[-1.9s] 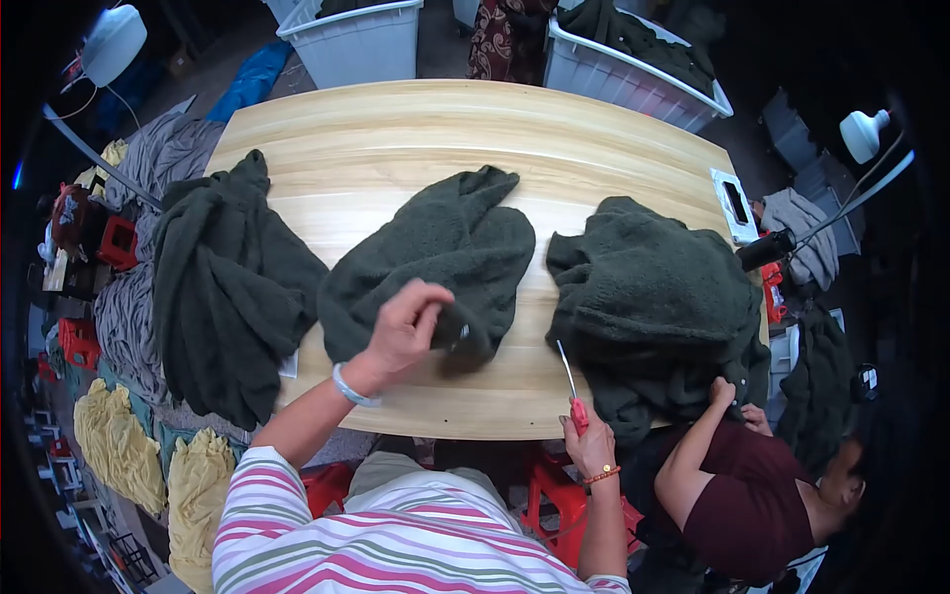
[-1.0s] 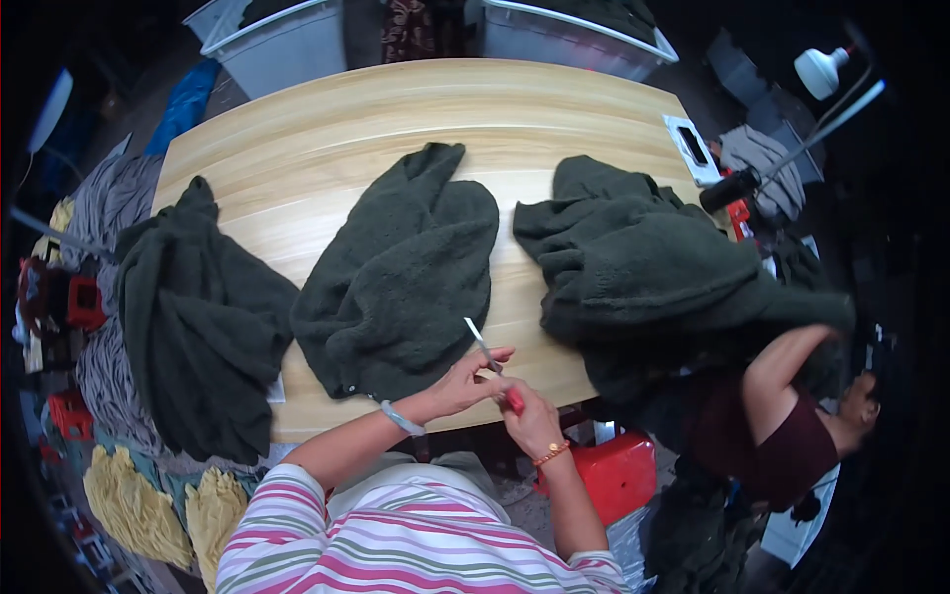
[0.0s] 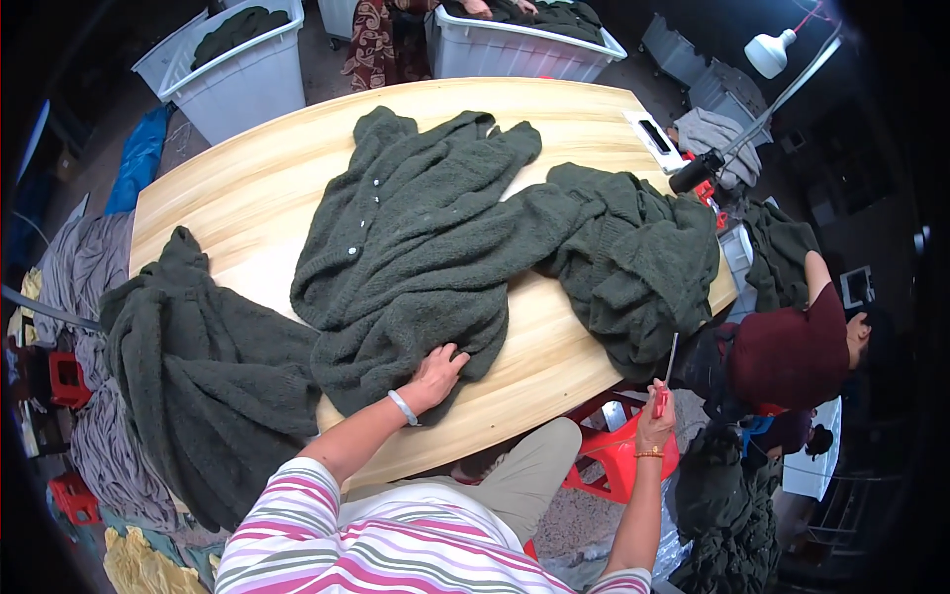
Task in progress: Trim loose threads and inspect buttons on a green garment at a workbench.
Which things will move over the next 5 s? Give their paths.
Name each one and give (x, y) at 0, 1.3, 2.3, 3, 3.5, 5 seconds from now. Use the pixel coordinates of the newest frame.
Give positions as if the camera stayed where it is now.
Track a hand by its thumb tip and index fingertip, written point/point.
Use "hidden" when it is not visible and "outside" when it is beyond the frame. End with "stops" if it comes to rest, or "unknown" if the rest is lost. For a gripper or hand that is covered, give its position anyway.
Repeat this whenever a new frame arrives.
red-handled tool with metal blade: (663, 386) (501, 414) (512, 388) (503, 443) (525, 432) (472, 459)
dark green buttoned cardigan: (413, 334) (383, 332) (392, 345) stops
left hand: (454, 377)/(465, 356) (411, 361)/(408, 351) (468, 388)/(455, 367) (442, 356)/(447, 355) (453, 424)/(449, 401) (420, 430)/(417, 426)
right hand: (652, 391)/(655, 382) (526, 433)/(519, 419) (528, 412)/(529, 399) (529, 461)/(530, 451) (544, 448)/(544, 439) (495, 475)/(501, 471)

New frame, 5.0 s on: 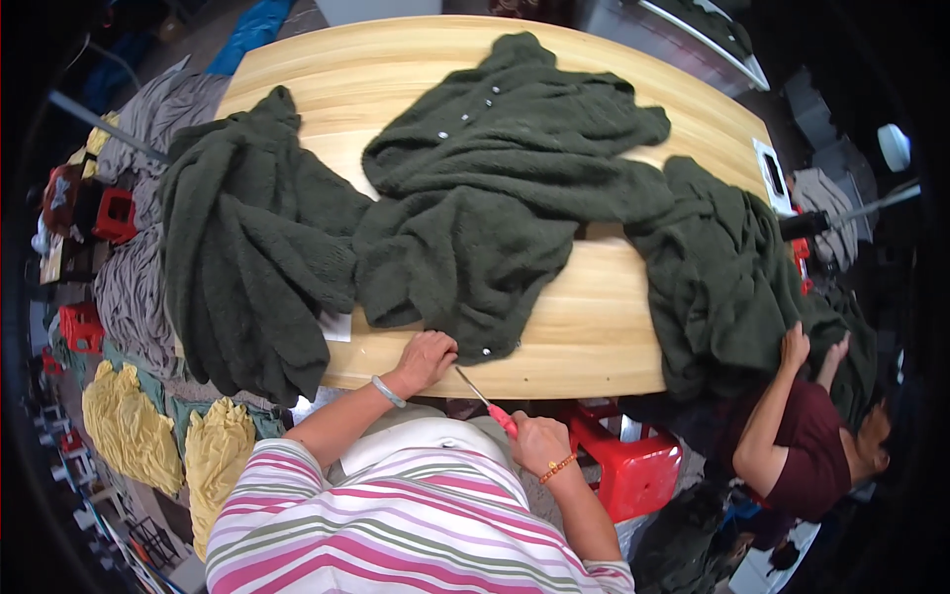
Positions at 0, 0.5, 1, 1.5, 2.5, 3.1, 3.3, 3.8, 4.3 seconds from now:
red-handled tool with metal blade: (491, 407) (515, 389) (637, 342) (610, 372) (615, 290) (732, 356) (693, 375) (654, 385) (588, 404)
dark green buttoned cardigan: (460, 267) (468, 264) (493, 185) (507, 272) (506, 280) (553, 244) (534, 217) (553, 266) (538, 275)
left hand: (452, 357)/(451, 351) (390, 302)/(388, 305) (528, 289)/(540, 285) (473, 319)/(467, 325) (457, 337)/(433, 294) (384, 93)/(381, 71) outside (507, 262)/(506, 246) (495, 329)/(497, 333)
right hand: (506, 433)/(513, 431) (529, 413)/(534, 406) (625, 370)/(627, 356) (601, 395)/(610, 389) (581, 333)/(586, 309) (679, 395)/(682, 375) (643, 409)/(648, 386) (635, 405)/(636, 407) (586, 425)/(599, 422)

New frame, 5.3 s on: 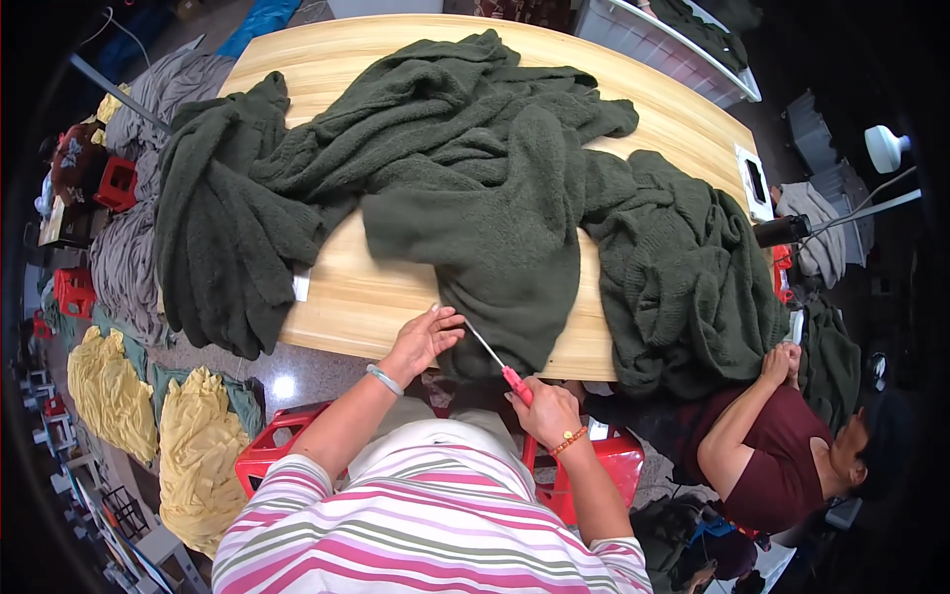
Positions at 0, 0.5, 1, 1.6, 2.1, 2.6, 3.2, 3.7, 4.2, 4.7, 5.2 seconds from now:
red-handled tool with metal blade: (506, 371) (523, 381) (518, 374) (538, 369) (532, 386) (541, 379) (519, 376) (549, 449) (393, 507) (352, 484) (361, 505)
dark green buttoned cardigan: (497, 252) (496, 245) (487, 248) (483, 252) (484, 250) (474, 244) (473, 248) (485, 239) (492, 250) (492, 254) (499, 265)
left hand: (437, 309)/(447, 311) (442, 298)/(437, 296) (448, 310)/(448, 309) (471, 325)/(465, 335) (467, 324)/(474, 318) (472, 327)/(481, 333) (460, 336)/(463, 338) (436, 317)/(438, 320) (442, 303)/(439, 309) (441, 306)/(437, 315) (438, 299)/(438, 305)
right hand: (510, 399)/(525, 397) (529, 404)/(541, 398) (528, 398)/(541, 393) (544, 394)/(554, 387) (544, 413)/(557, 406) (549, 410)/(560, 402) (532, 400)/(541, 392) (546, 461)/(555, 455) (409, 503)/(398, 504) (345, 481)/(339, 482) (354, 495)/(345, 494)

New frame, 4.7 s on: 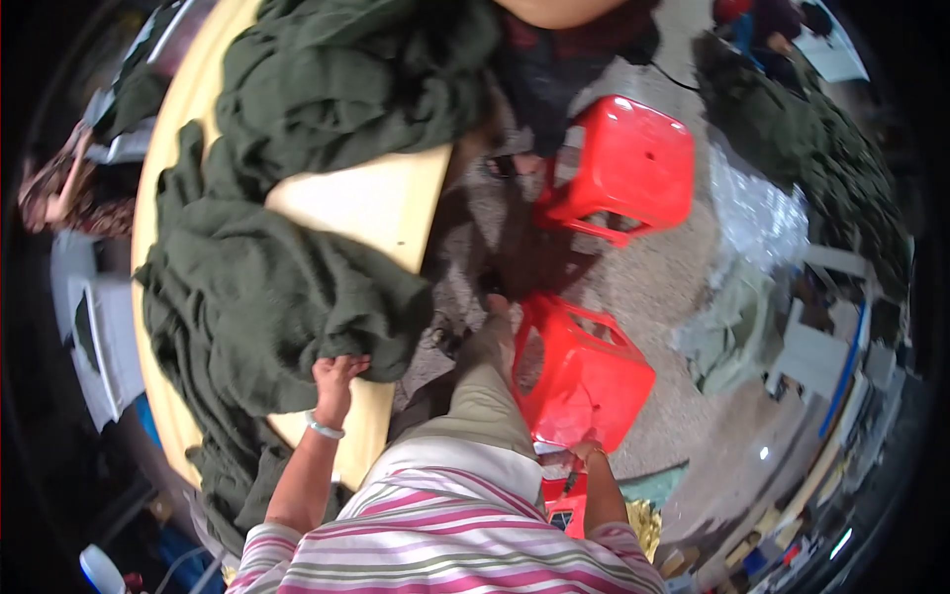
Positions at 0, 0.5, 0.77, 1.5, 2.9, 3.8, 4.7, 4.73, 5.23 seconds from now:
red-handled tool with metal blade: (572, 443) (599, 438) (592, 440) (576, 419) hidden hidden hidden hidden hidden
dark green buttoned cardigan: (282, 304) (288, 299) (285, 306) (284, 313) (85, 368) (293, 347) (258, 368) (260, 363) (292, 315)
left hand: (345, 352)/(354, 356) (335, 356)/(343, 355) (335, 355)/(344, 356) (343, 363)/(353, 366) (78, 430)/(75, 409) (376, 438)/(357, 421) (248, 442)/(252, 439) (246, 437)/(252, 435) (263, 397)/(252, 388)
right hand: (566, 449)/(565, 456) (585, 443)/(583, 451) (581, 453)/(578, 459) (587, 409)/(608, 400) unknown

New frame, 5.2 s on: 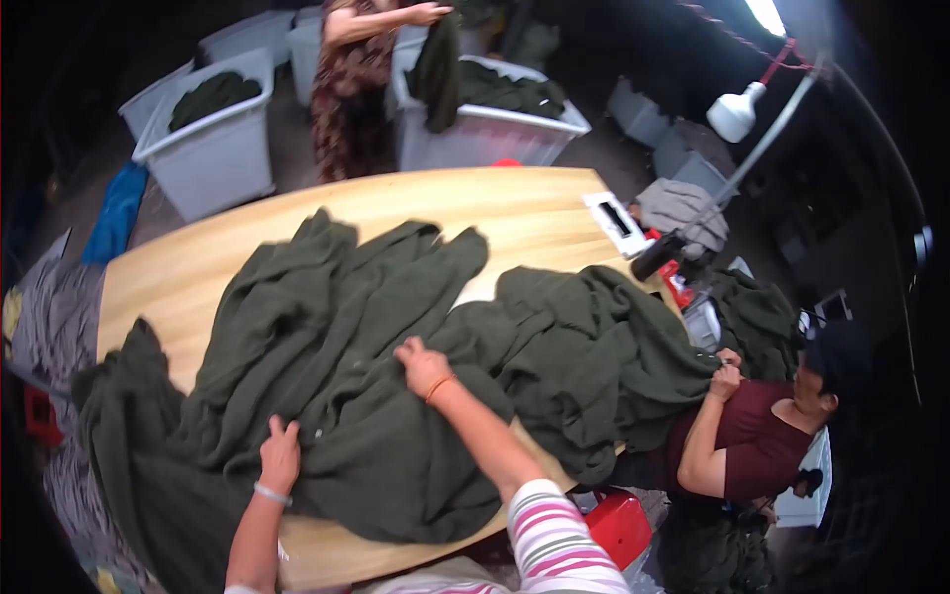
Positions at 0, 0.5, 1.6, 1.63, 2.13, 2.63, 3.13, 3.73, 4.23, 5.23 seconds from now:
dark green buttoned cardigan: (401, 453) (439, 458) (433, 471) (434, 473) (418, 477) (395, 478) (394, 486) (399, 488) (405, 484) (415, 477)
left hand: (291, 442)/(295, 428) (258, 449)/(252, 441) (324, 527)/(327, 518) (324, 527)/(327, 518) (342, 530)/(338, 529) (338, 541)/(336, 541) (351, 531)/(347, 532) (328, 516)/(315, 523) (341, 527)/(323, 536) (338, 525)/(329, 533)
right hand: (410, 364)/(399, 354) (553, 393)/(561, 380) (339, 527)/(341, 518) (341, 527)/(343, 518) (344, 535)/(348, 530) (345, 549)/(349, 546) (361, 554)/(365, 548) (361, 558)/(360, 550) (352, 550)/(350, 539) (352, 534)/(347, 523)

